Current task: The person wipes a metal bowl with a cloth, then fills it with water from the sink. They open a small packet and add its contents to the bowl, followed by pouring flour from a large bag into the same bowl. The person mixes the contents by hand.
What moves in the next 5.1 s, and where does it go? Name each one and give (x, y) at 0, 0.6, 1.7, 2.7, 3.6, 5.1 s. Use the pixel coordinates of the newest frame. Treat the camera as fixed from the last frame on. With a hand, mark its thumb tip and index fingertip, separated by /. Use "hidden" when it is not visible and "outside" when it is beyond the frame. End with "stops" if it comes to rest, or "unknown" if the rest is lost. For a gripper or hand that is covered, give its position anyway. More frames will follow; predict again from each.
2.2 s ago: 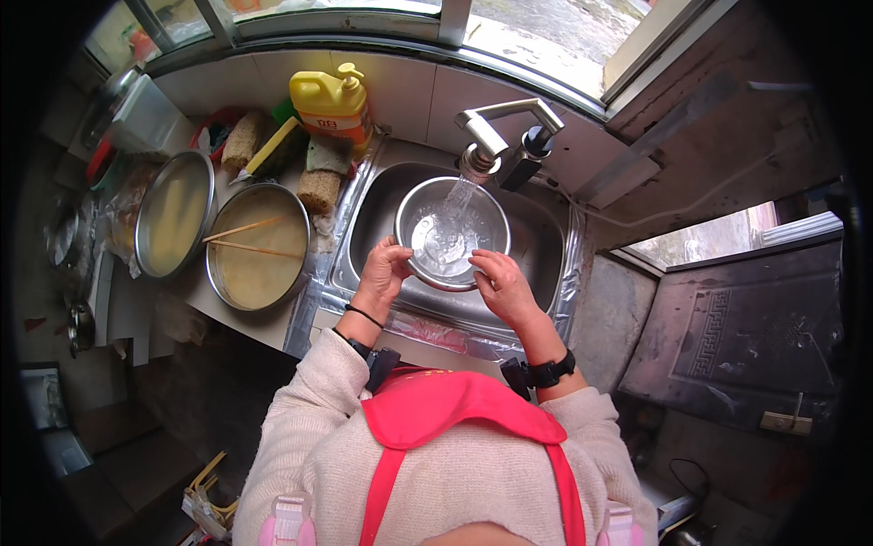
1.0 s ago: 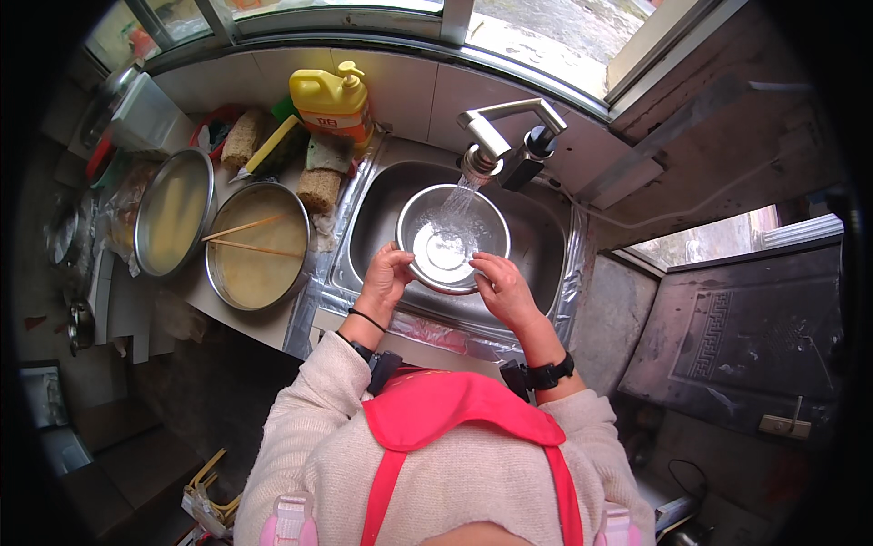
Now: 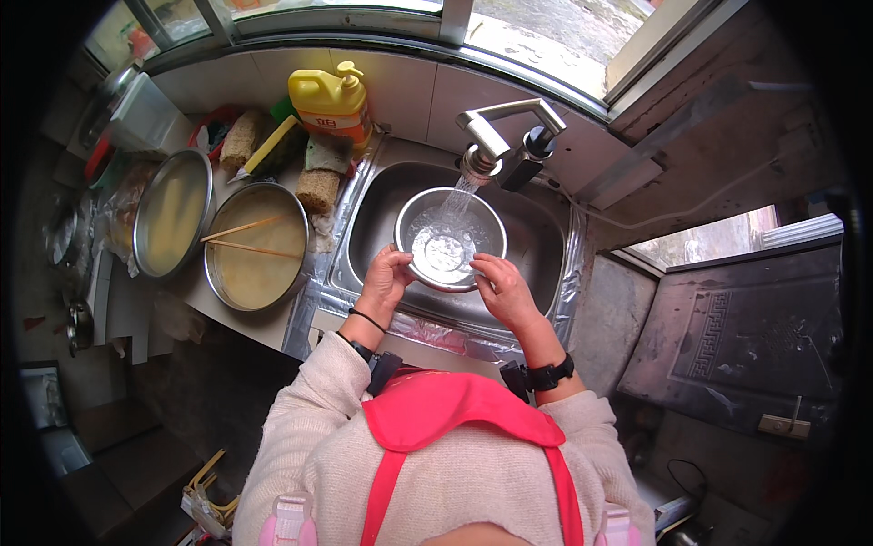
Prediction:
right hand: (480, 277)/(475, 265) (483, 277)/(479, 264) (483, 277)/(479, 265) (446, 277)/(443, 259) (513, 248)/(512, 233) (516, 248)/(513, 239)

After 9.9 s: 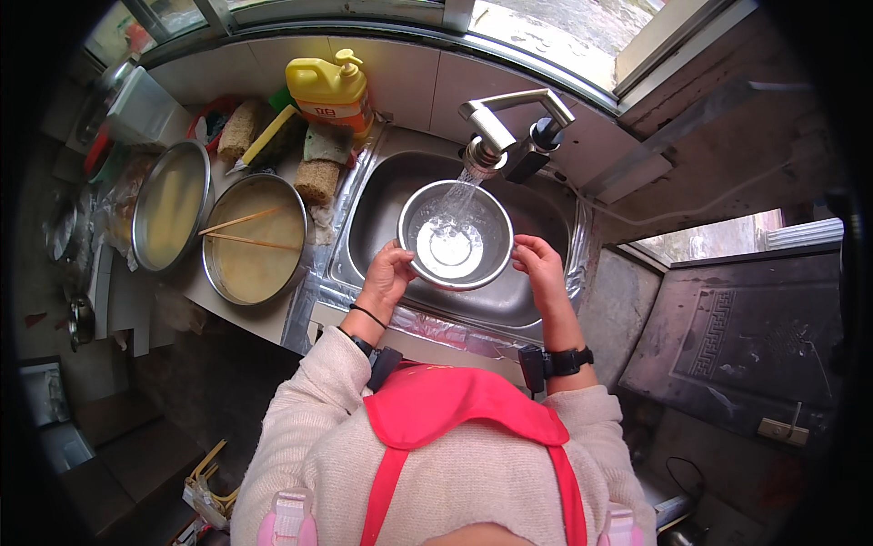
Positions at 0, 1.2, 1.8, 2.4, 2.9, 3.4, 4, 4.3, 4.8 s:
small steel bowl: (456, 235) (454, 231) (459, 228) (470, 219) (454, 249) (427, 307) (407, 323) (408, 326) (418, 304)
left hand: (409, 255)/(413, 239) (409, 256)/(413, 239) (416, 258)/(419, 239) (419, 249)/(421, 231) (406, 277)/(408, 261) (386, 334)/(387, 317) (371, 350)/(371, 338) (372, 351)/(374, 334) (378, 337)/(381, 316)
right hand: (520, 246)/(515, 239) (537, 236)/(537, 223) (559, 221)/(557, 210) (583, 244)/(580, 234) (568, 279)/(564, 267) (430, 335)/(425, 310) (411, 351)/(405, 329) (412, 338)/(405, 312) (499, 267)/(496, 249)

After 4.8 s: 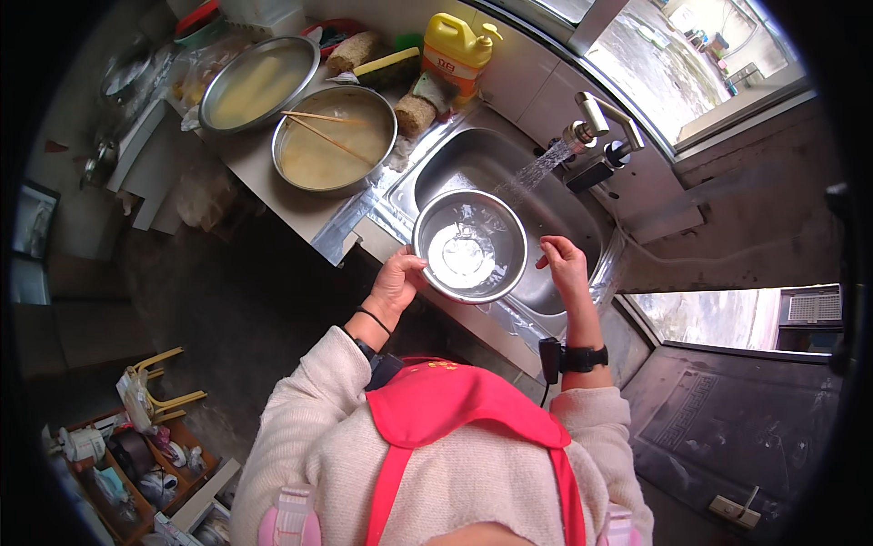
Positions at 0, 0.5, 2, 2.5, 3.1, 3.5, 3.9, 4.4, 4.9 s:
small steel bowl: (469, 246) (469, 245) outside outside outside outside outside stops
left hand: (421, 263)/(429, 246) (413, 267)/(421, 247) outside/(302, 545) outside outside outside outside stops
right hand: (544, 247)/(546, 232) (590, 233)/(604, 219) (265, 392)/(263, 383) (221, 504)/(214, 499) outside outside outside outside outside

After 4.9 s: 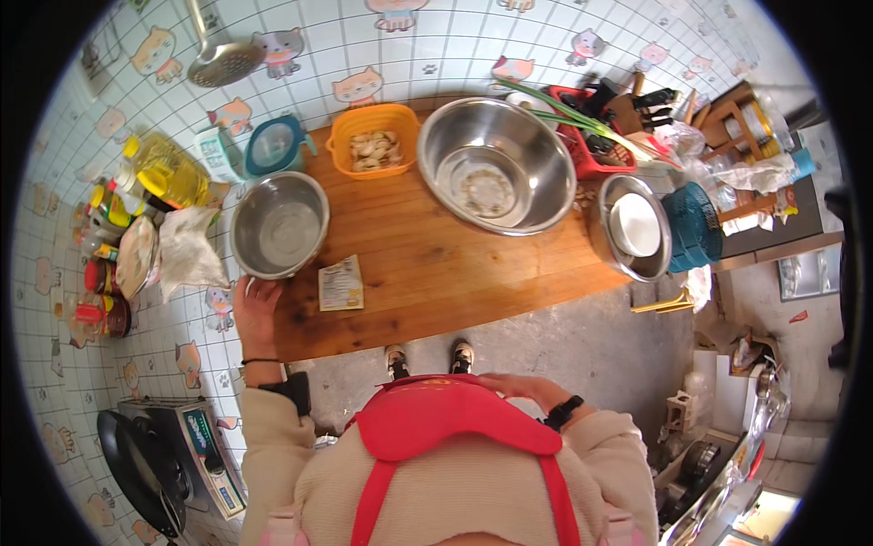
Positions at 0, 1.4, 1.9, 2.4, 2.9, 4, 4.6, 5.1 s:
small printed packet: (341, 284) (368, 279) (448, 291) (484, 280) (485, 284) (499, 294) (503, 294) (509, 306)
left hand: (243, 283)/(250, 275) (364, 275)/(360, 269) (439, 266)/(449, 279) (446, 273)/(458, 271) (459, 279)/(461, 287) (470, 294)/(476, 288) (477, 289)/(484, 285) (479, 298)/(490, 296)
right hand: (478, 382)/(472, 385) (489, 323)/(484, 307) (458, 315)/(452, 313) (489, 294)/(480, 296) (485, 298)/(482, 302) (498, 300)/(499, 302) (516, 297)/(518, 294) (515, 310)/(513, 302)

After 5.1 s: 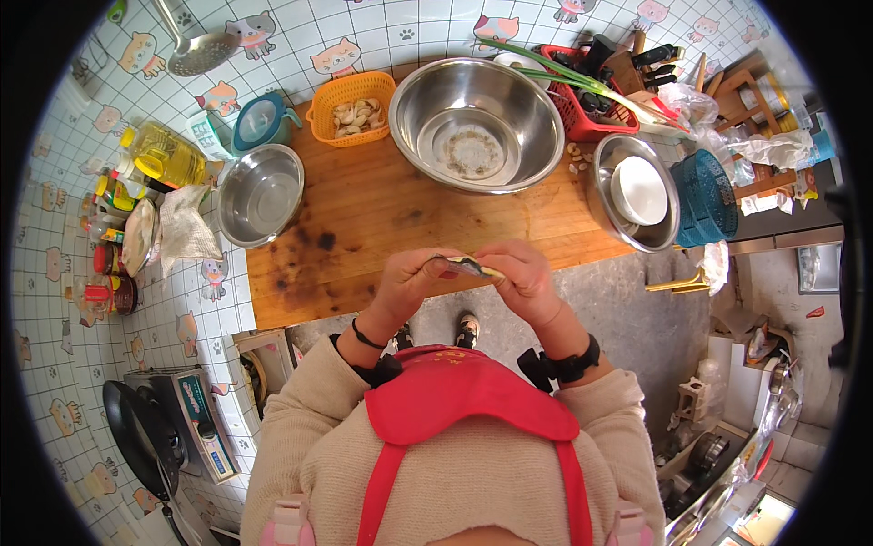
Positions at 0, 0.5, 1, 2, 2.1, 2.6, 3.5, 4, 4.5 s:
small printed packet: (468, 266) (462, 253) (466, 238) (371, 146) (374, 150) (361, 154) stops
off-white cloth: (187, 227) (187, 227) (187, 227) (187, 227) (187, 227) (187, 227) (152, 212) (436, 247) (527, 121)
left hand: (443, 259)/(460, 258) (445, 258)/(457, 257) (441, 249)/(453, 243) (363, 160)/(367, 162) (365, 159)/(362, 158) (279, 259)/(282, 251) (168, 206)/(167, 212) (395, 286)/(397, 265) (414, 150)/(400, 147)
right hand: (487, 274)/(482, 264) (478, 262)/(477, 259) (483, 256)/(478, 258) (503, 274)/(502, 252) (507, 277)/(504, 255) (503, 272)/(499, 251) (455, 268)/(449, 253) (417, 261)/(407, 238) (542, 89)/(540, 83)

